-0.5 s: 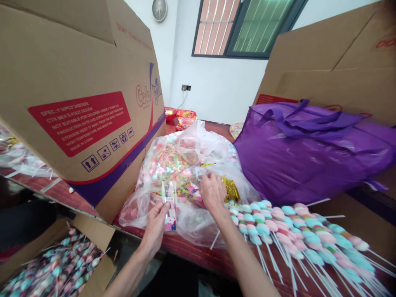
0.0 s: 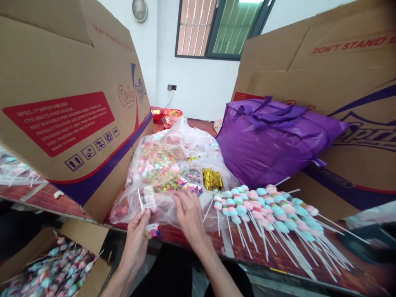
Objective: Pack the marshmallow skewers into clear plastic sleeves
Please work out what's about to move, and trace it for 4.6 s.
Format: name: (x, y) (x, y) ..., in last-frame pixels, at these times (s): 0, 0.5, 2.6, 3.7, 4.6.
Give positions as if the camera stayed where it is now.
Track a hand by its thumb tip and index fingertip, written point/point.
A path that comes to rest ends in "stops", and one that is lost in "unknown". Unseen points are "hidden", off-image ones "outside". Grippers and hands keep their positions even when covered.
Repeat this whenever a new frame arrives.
clear printed plastic sleeve: (149, 210) (161, 230) (209, 280) (183, 231) (180, 215)
left hand: (152, 209)/(154, 209) (163, 230)/(166, 230) outside/(203, 282) (181, 228)/(174, 228) (177, 209)/(174, 216)
right hand: (177, 196)/(173, 195) (169, 241)/(169, 250) (213, 273)/(213, 288) (222, 223)/(220, 220) outside

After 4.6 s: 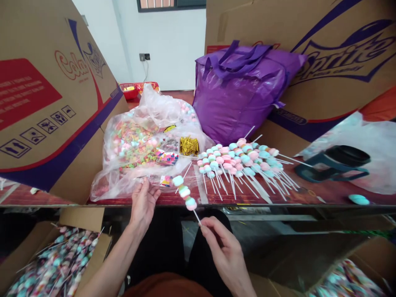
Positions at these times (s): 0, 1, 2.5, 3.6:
clear printed plastic sleeve: (155, 180) (152, 183) (160, 182) (163, 186)
pastel marshmallow skewer: (184, 193) (174, 200) (168, 195) (163, 187)
left hand: (149, 175)/(149, 182) (145, 175)/(148, 181) (167, 183)/(167, 185) (168, 189)/(171, 193)
right hand: (204, 228)/(199, 229) (201, 232)/(194, 230) (185, 224)/(178, 223) (171, 205)/(170, 211)

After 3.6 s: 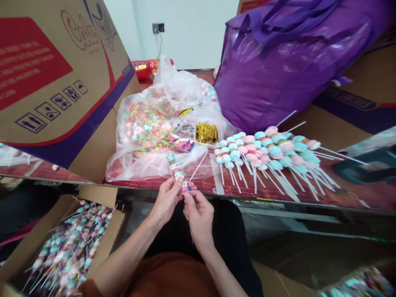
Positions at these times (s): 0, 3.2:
left hand: (184, 177)/(185, 180) (160, 192)/(165, 193)
right hand: (186, 193)/(183, 198) (165, 193)/(170, 195)

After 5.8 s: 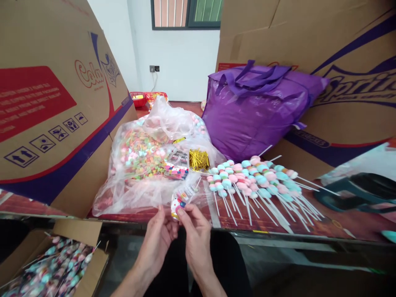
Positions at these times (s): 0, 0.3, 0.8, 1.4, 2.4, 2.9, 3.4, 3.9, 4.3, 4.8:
clear printed plastic sleeve: (184, 196) (183, 211) (185, 211) (172, 216) (171, 217) (165, 209) (171, 214) (170, 209) (163, 201) (157, 195)
pastel marshmallow skewer: hidden hidden hidden hidden hidden hidden hidden hidden (230, 180) (189, 215)
left hand: (165, 204)/(175, 210) (167, 202)/(178, 208) (169, 205)/(174, 203) (160, 201)/(172, 199) (159, 200)/(156, 210) (171, 214)/(169, 214) (170, 212)/(169, 222) (166, 203)/(160, 206) (158, 195)/(154, 201) (152, 187)/(149, 195)
right hand: (178, 207)/(178, 213) (185, 210)/(185, 224) (185, 213)/(187, 229) (177, 217)/(180, 234) (188, 214)/(186, 217) (186, 211)/(184, 213) (190, 213)/(194, 232) (217, 200)/(215, 207) (233, 195)/(228, 196) (209, 244)/(202, 239)

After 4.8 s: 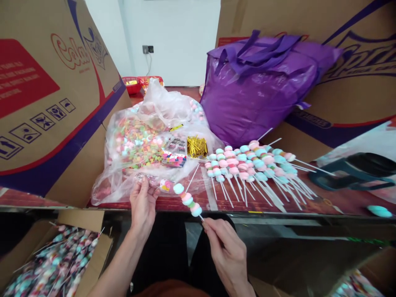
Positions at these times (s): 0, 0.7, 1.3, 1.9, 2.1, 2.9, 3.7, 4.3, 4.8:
clear printed plastic sleeve: (155, 182) (154, 183) (158, 183) (159, 179) (160, 182) (161, 178) (166, 179) (163, 184) (170, 187)
pastel marshmallow skewer: (187, 200) (179, 204) (173, 199) (168, 198) (167, 199) (168, 198) (175, 195) (172, 200) (174, 199)
left hand: (149, 175)/(147, 183) (147, 176)/(145, 182) (165, 182)/(166, 182) (165, 184)/(169, 188) (163, 184)/(169, 188) (173, 188)/(176, 192) (172, 187)/(174, 186) (169, 181)/(169, 184) (175, 186)/(176, 190)
right hand: (207, 226)/(200, 222) (200, 226)/(195, 229) (188, 223)/(183, 225) (179, 217)/(175, 225) (177, 219)/(174, 228) (182, 220)/(175, 216) (186, 213)/(181, 219) (179, 222)/(174, 201) (181, 218)/(176, 199)

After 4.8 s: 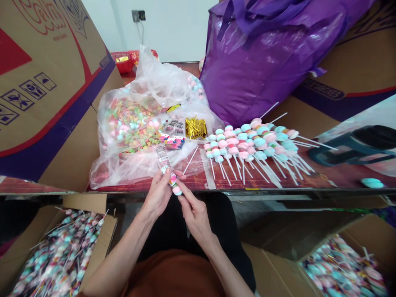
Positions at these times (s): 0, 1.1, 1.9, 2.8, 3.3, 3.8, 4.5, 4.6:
clear printed plastic sleeve: (168, 168) (171, 166) (163, 166) (164, 166) (159, 155) (160, 152) (177, 160) (181, 158)
pastel marshmallow skewer: (172, 180) (174, 173) (165, 168) (163, 165) (159, 156) (161, 153) (177, 160) (181, 158)
gold twist tie: hidden hidden hidden hidden hidden (198, 124) (171, 174) (165, 171)
left hand: (173, 167)/(175, 171) (177, 168)/(182, 171) (168, 166)/(173, 168) (175, 174)/(181, 174) (163, 166)/(166, 170) (162, 163)/(164, 168) (174, 175)/(173, 175) (172, 174)/(173, 178)
right hand: (180, 198)/(175, 180) (182, 192)/(179, 198) (180, 193)/(172, 183) (177, 183)/(174, 191) (191, 133)/(188, 136) (200, 125)/(197, 126) (175, 173)/(176, 181) (174, 175)/(175, 182)

